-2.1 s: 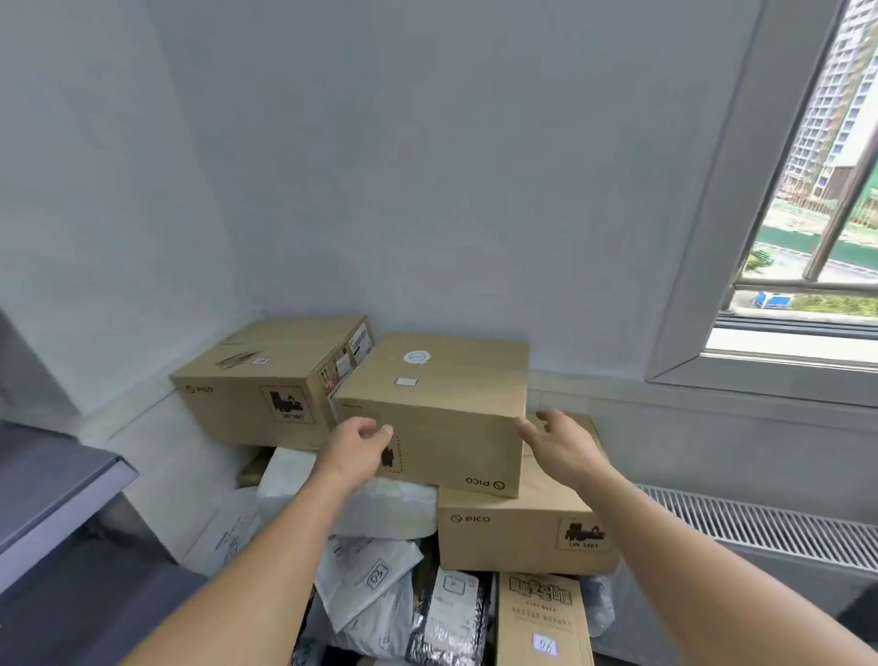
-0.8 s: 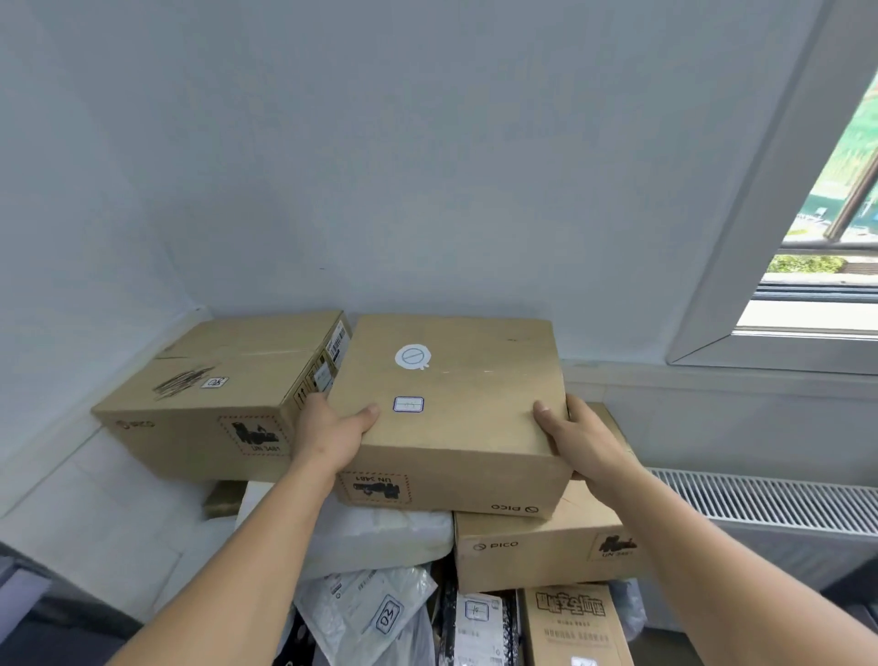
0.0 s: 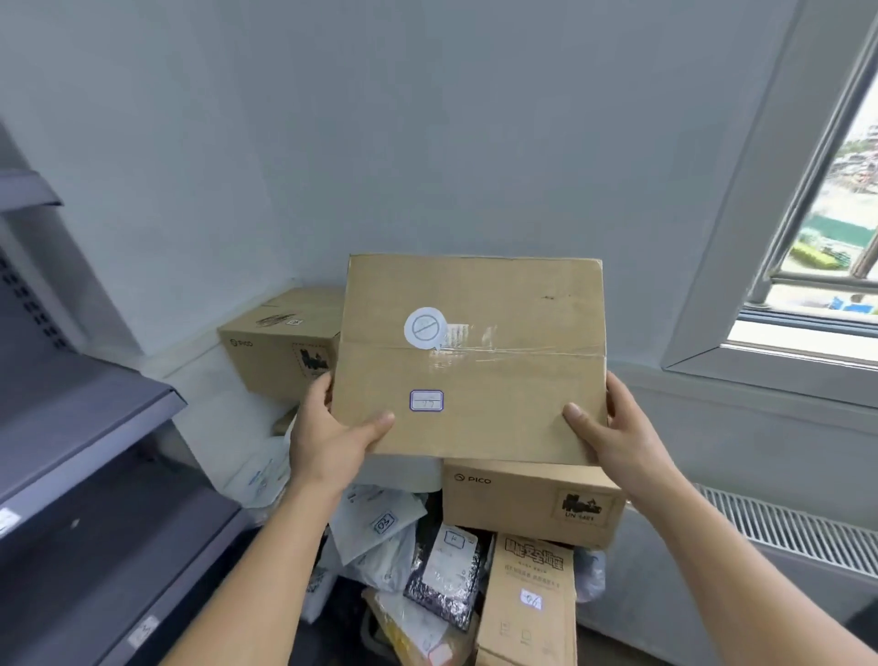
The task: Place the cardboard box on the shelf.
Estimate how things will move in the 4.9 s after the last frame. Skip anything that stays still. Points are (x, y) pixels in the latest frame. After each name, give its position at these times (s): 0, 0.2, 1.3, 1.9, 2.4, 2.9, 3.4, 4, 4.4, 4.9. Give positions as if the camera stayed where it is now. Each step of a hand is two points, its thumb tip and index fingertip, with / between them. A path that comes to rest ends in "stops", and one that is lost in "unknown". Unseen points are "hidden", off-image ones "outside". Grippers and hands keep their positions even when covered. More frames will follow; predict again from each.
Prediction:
cardboard box with round white sticker: (471, 357) (461, 377) (265, 474) (152, 594) hidden hidden hidden hidden hidden hidden
left hand: (393, 420)/(351, 379) (377, 455)/(329, 402) (120, 648)/(15, 568) outside unknown
right hand: (567, 404)/(575, 369) (571, 425)/(578, 386) (415, 528)/(416, 463) (352, 592)/(346, 499) outside unknown

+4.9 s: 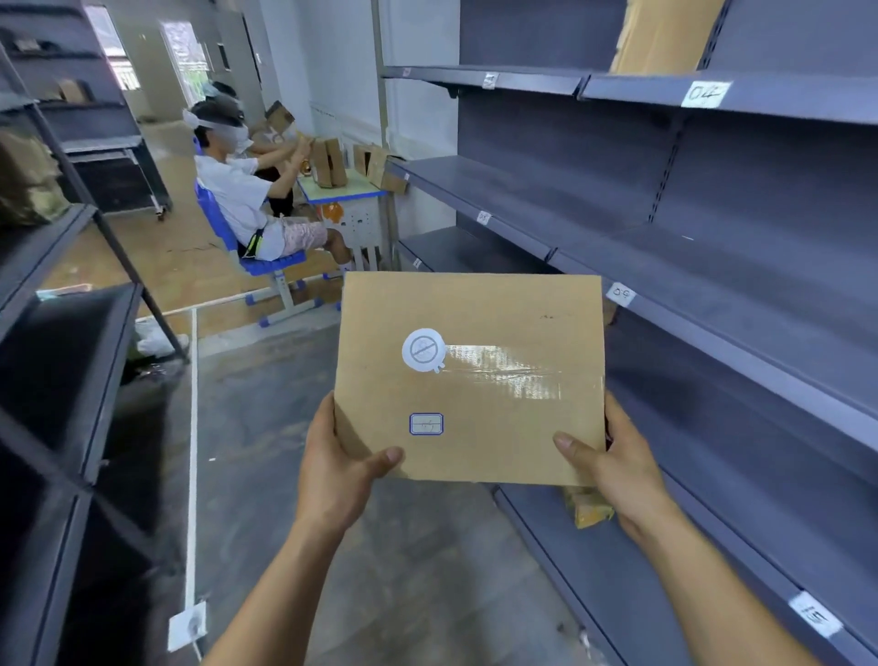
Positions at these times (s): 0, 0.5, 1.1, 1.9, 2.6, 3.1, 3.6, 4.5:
cardboard box with round white sticker: (471, 378) (436, 283) (387, 237) (384, 214) (369, 184) (359, 161) (354, 102) (431, 5)
left hand: (401, 454)/(361, 394) (388, 342)/(365, 299) (349, 285)/(340, 246) (351, 252)/(352, 218) (358, 223)/(353, 186) (354, 202)/(361, 170) (350, 143)/(350, 114) outside
right hand: (558, 438)/(574, 381) (498, 338)/(508, 303) (441, 293)/(454, 263) (425, 269)/(455, 246) (400, 244)/(421, 221) (382, 213)/(399, 190) (390, 142)/(409, 122) outside

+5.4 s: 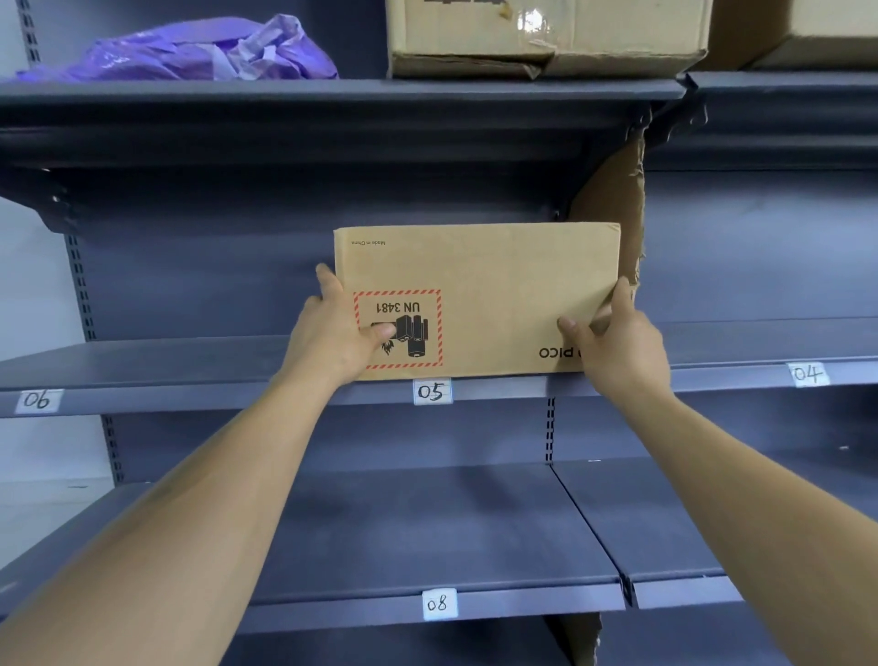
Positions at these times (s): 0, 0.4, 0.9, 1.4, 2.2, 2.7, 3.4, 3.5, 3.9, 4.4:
left hand: (389, 322)/(325, 268) (388, 325)/(354, 312) (389, 324)/(349, 305) (386, 358)/(380, 352) outside outside outside outside outside outside
right hand: (567, 315)/(604, 309) (553, 324)/(595, 306) (546, 321)/(593, 286) (560, 372)/(579, 395) outside outside outside outside unknown

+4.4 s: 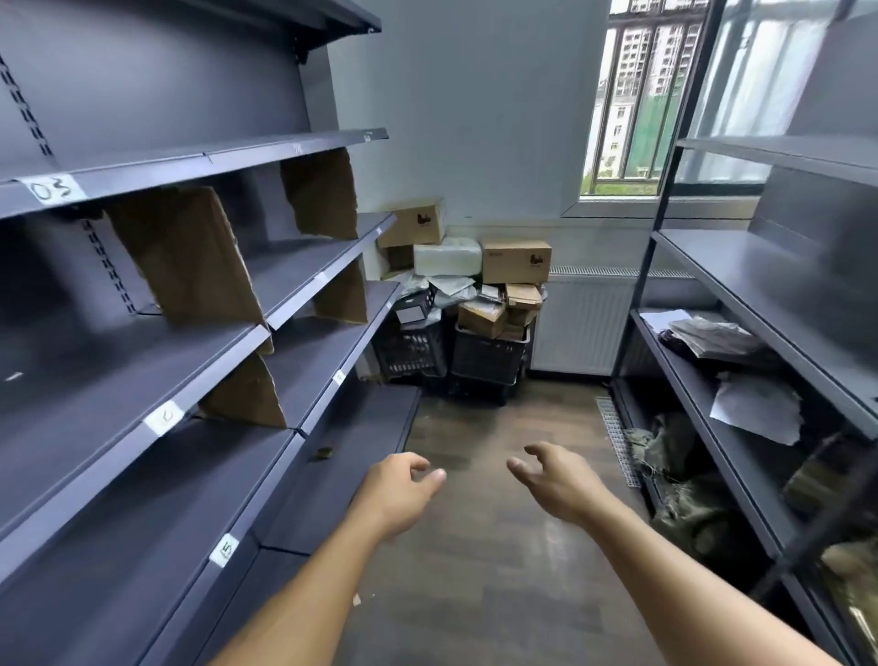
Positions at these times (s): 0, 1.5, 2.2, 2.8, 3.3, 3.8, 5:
cardboard box with scribble and 08 label: (410, 224) (410, 224) (410, 224) (410, 224) (410, 224) (411, 225) (440, 194)
left hand: (442, 472)/(428, 466) (461, 269)/(454, 268) (446, 236)/(439, 237) (432, 213)/(422, 215) (408, 204)/(397, 207) (388, 209)/(374, 215) (429, 191)/(415, 193)
right hand: (509, 457)/(527, 444) (486, 270)/(491, 271) (468, 234)/(473, 233) (452, 211)/(454, 211) (426, 200)/(432, 200) (430, 206)/(435, 200) (473, 194)/(474, 182)

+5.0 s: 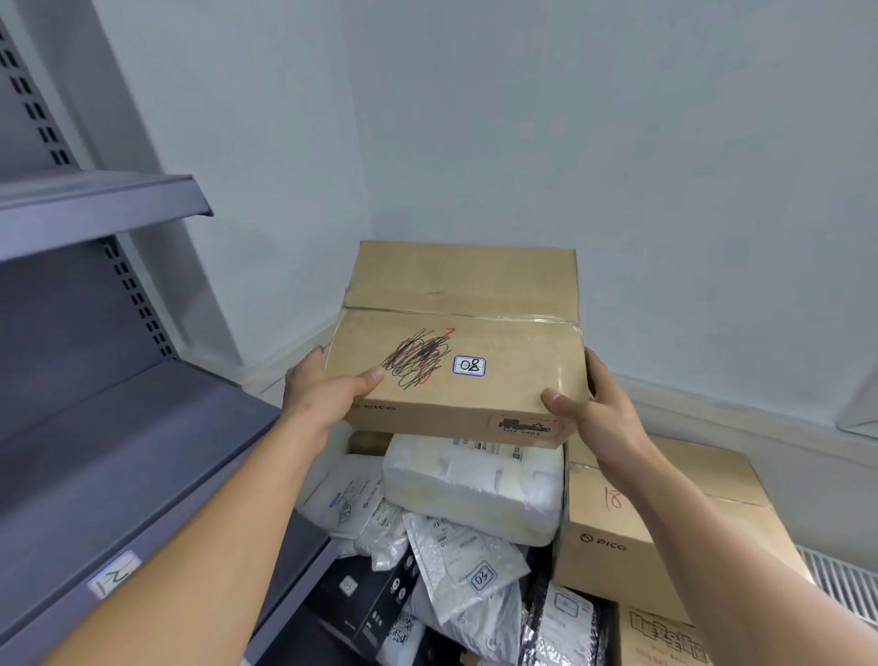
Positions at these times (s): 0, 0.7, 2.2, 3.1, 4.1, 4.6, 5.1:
cardboard box with scribble and 08 label: (458, 341) (464, 400) outside hidden hidden hidden hidden
left hand: (388, 371)/(356, 359) (356, 511)/(305, 468) unknown
right hand: (545, 400)/(556, 351) (581, 545)/(613, 464) outside unknown

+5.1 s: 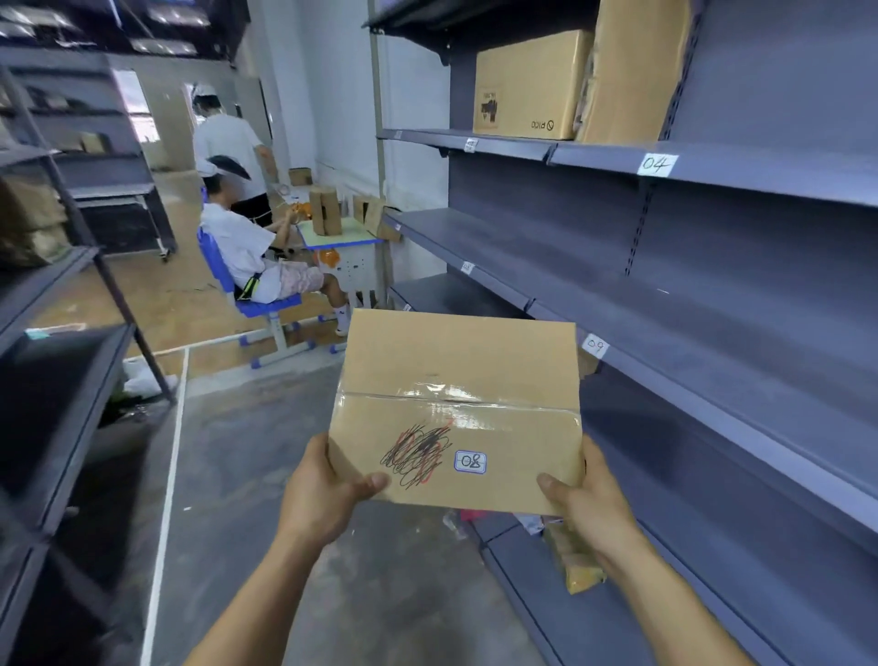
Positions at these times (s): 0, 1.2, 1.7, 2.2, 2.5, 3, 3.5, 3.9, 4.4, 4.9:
cardboard box with scribble and 08 label: (457, 409) (377, 299) (395, 284) (383, 284) (373, 280) (396, 229) (440, 223) (450, 221) (481, 224) (499, 222)
left hand: (385, 479)/(346, 447) (323, 322)/(313, 304) (348, 298)/(353, 283) (342, 301)/(343, 283) (335, 292)/(342, 282) (359, 245)/(362, 233) (409, 231)/(411, 226) (427, 206)/(437, 205) (458, 217)/(455, 207) (477, 214)/(471, 208)
right hand: (544, 477)/(555, 433) (406, 347)/(424, 329) (420, 334)/(434, 313) (391, 332)/(405, 314) (371, 323)/(394, 310) (405, 276)/(425, 263) (458, 253)/(476, 237) (470, 239)/(482, 223) (504, 229)/(520, 237) (525, 226)/(539, 235)

